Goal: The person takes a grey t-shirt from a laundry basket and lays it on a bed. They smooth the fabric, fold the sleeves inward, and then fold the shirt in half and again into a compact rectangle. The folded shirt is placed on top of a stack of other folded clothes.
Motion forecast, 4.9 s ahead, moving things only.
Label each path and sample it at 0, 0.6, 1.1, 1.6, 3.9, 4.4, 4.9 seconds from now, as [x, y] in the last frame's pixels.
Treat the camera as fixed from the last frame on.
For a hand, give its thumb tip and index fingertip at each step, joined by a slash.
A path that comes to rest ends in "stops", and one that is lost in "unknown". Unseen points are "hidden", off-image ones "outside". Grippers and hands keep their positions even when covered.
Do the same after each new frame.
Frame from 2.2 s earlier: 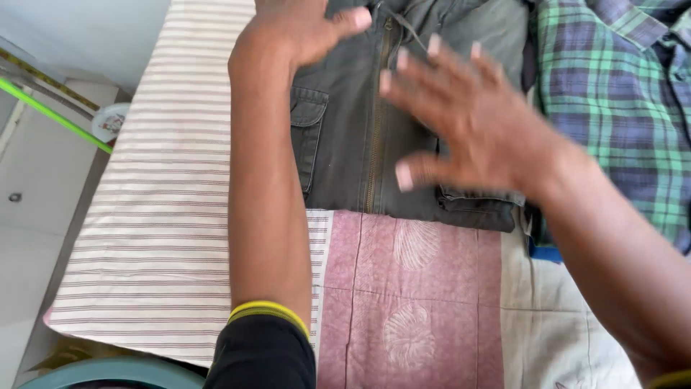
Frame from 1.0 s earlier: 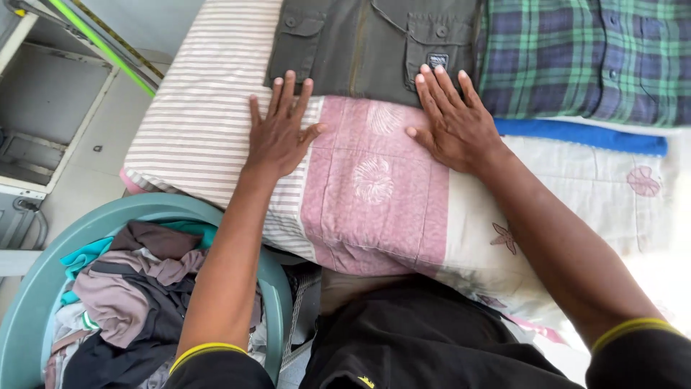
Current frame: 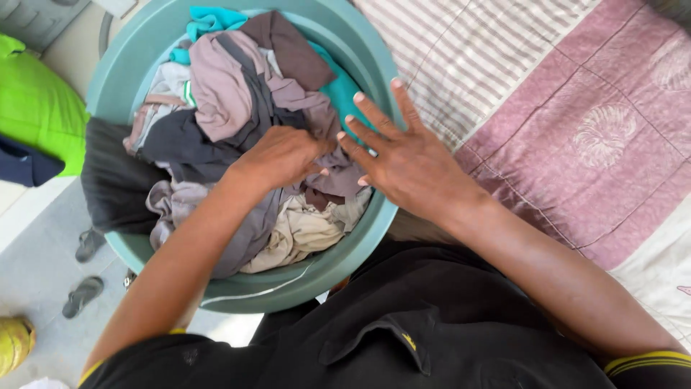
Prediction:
grey t-shirt with navy sleeves: [246, 117] outside outside outside outside outside outside
left hand: [322, 172]/[330, 147] outside [679, 64]/outside outside outside [625, 27]/outside [568, 7]/outside
right hand: [363, 178]/[340, 136] outside outside outside outside outside outside

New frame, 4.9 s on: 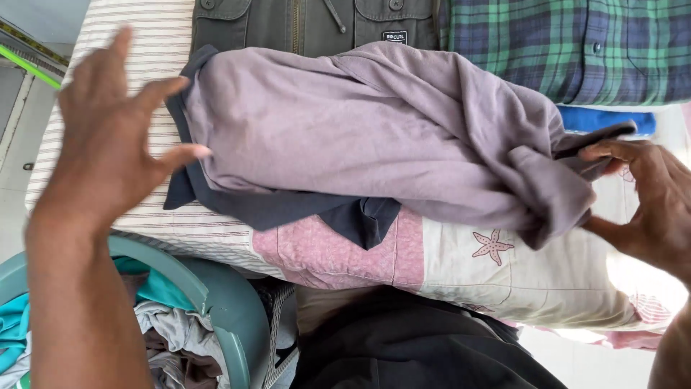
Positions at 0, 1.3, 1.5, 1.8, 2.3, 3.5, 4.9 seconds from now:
grey t-shirt with navy sleeves: [373, 140] [377, 190] [390, 212] [393, 221] [393, 229] [383, 200] [411, 142]
left hand: [214, 168]/[211, 100] [326, 115]/[323, 73] [360, 187]/[320, 159] [368, 198]/[339, 183] [373, 210]/[366, 183] [281, 122]/[206, 133] [225, 51]/[170, 32]
right hand: [568, 219]/[593, 151] [511, 172]/[500, 145] [524, 212]/[525, 198] [487, 221]/[498, 173] [507, 189]/[485, 189] [526, 200]/[530, 135] unknown

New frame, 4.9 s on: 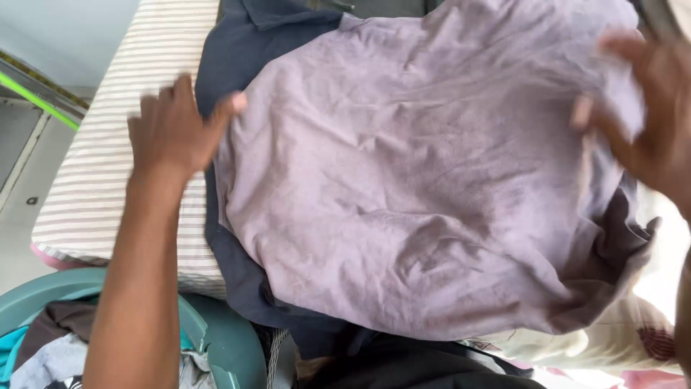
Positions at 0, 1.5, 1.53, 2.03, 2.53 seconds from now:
grey t-shirt with navy sleeves: [410, 173] [379, 263] [379, 264] [381, 273] [388, 259]
left hand: [239, 92]/[189, 76] [188, 336]/[162, 274] [183, 334]/[155, 275] [203, 320]/[171, 285] [288, 315]/[269, 306]

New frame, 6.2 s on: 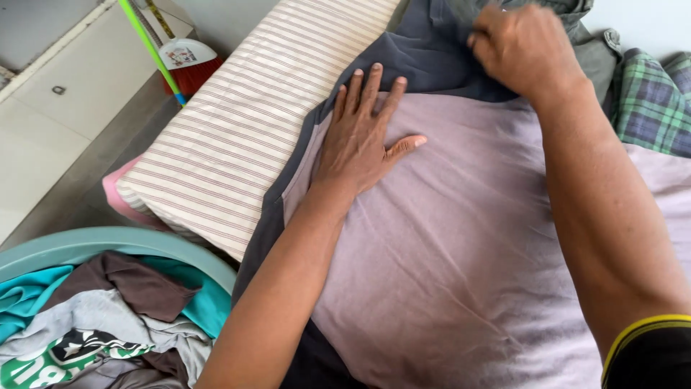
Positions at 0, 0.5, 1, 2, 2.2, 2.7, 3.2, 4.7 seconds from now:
grey t-shirt with navy sleeves: [453, 227] [446, 210] [455, 218] [516, 267] [520, 263] [518, 256] [516, 245] [519, 268]
left hand: [424, 141]/[406, 78] [422, 138]/[401, 79] [429, 145]/[402, 80] [568, 140]/[579, 119] [582, 137]/[555, 127] [588, 128]/[557, 113] [587, 102]/[540, 105] outside

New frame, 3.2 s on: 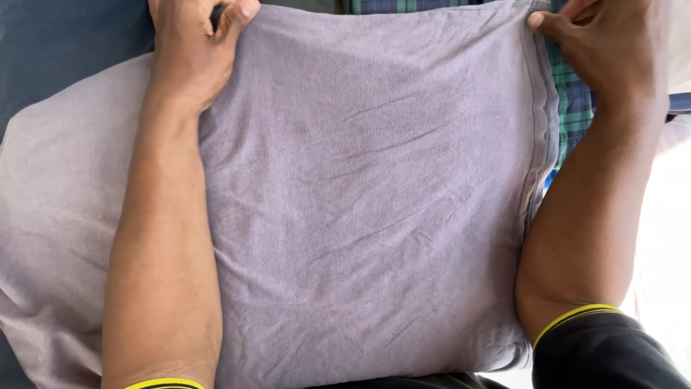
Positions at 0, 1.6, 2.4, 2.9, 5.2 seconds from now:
grey t-shirt with navy sleeves: [313, 194] [314, 252] [300, 236] [312, 235] [417, 207]
left hand: outside/[226, 24] [512, 200]/[480, 73] [494, 201]/[493, 107] [445, 158]/[437, 65] unknown
right hand: [533, 17]/[560, 30] [517, 222]/[533, 225] [515, 204]/[522, 211] [550, 194]/[552, 194] [554, 189]/[575, 174]

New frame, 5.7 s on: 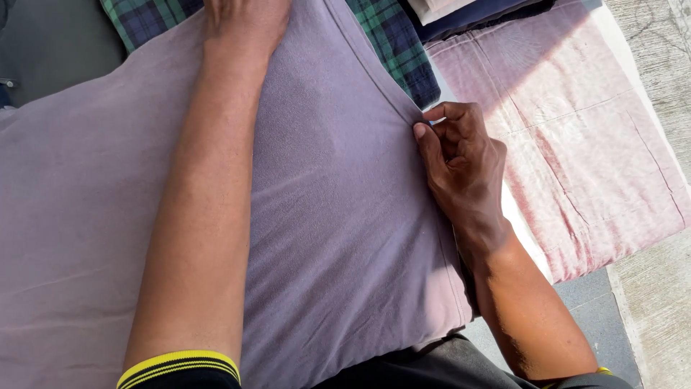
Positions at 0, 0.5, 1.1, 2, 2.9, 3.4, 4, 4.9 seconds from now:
grey t-shirt with navy sleeves: [248, 216] [222, 210] [213, 240] [266, 263] [211, 246] [231, 297] [188, 283] [105, 351]
right hand: [420, 126]/[429, 121] [464, 183]/[471, 180] [468, 305]/[472, 303] [497, 354]/[497, 310] [486, 330]/[487, 329] [515, 287]/[525, 289] outside outside

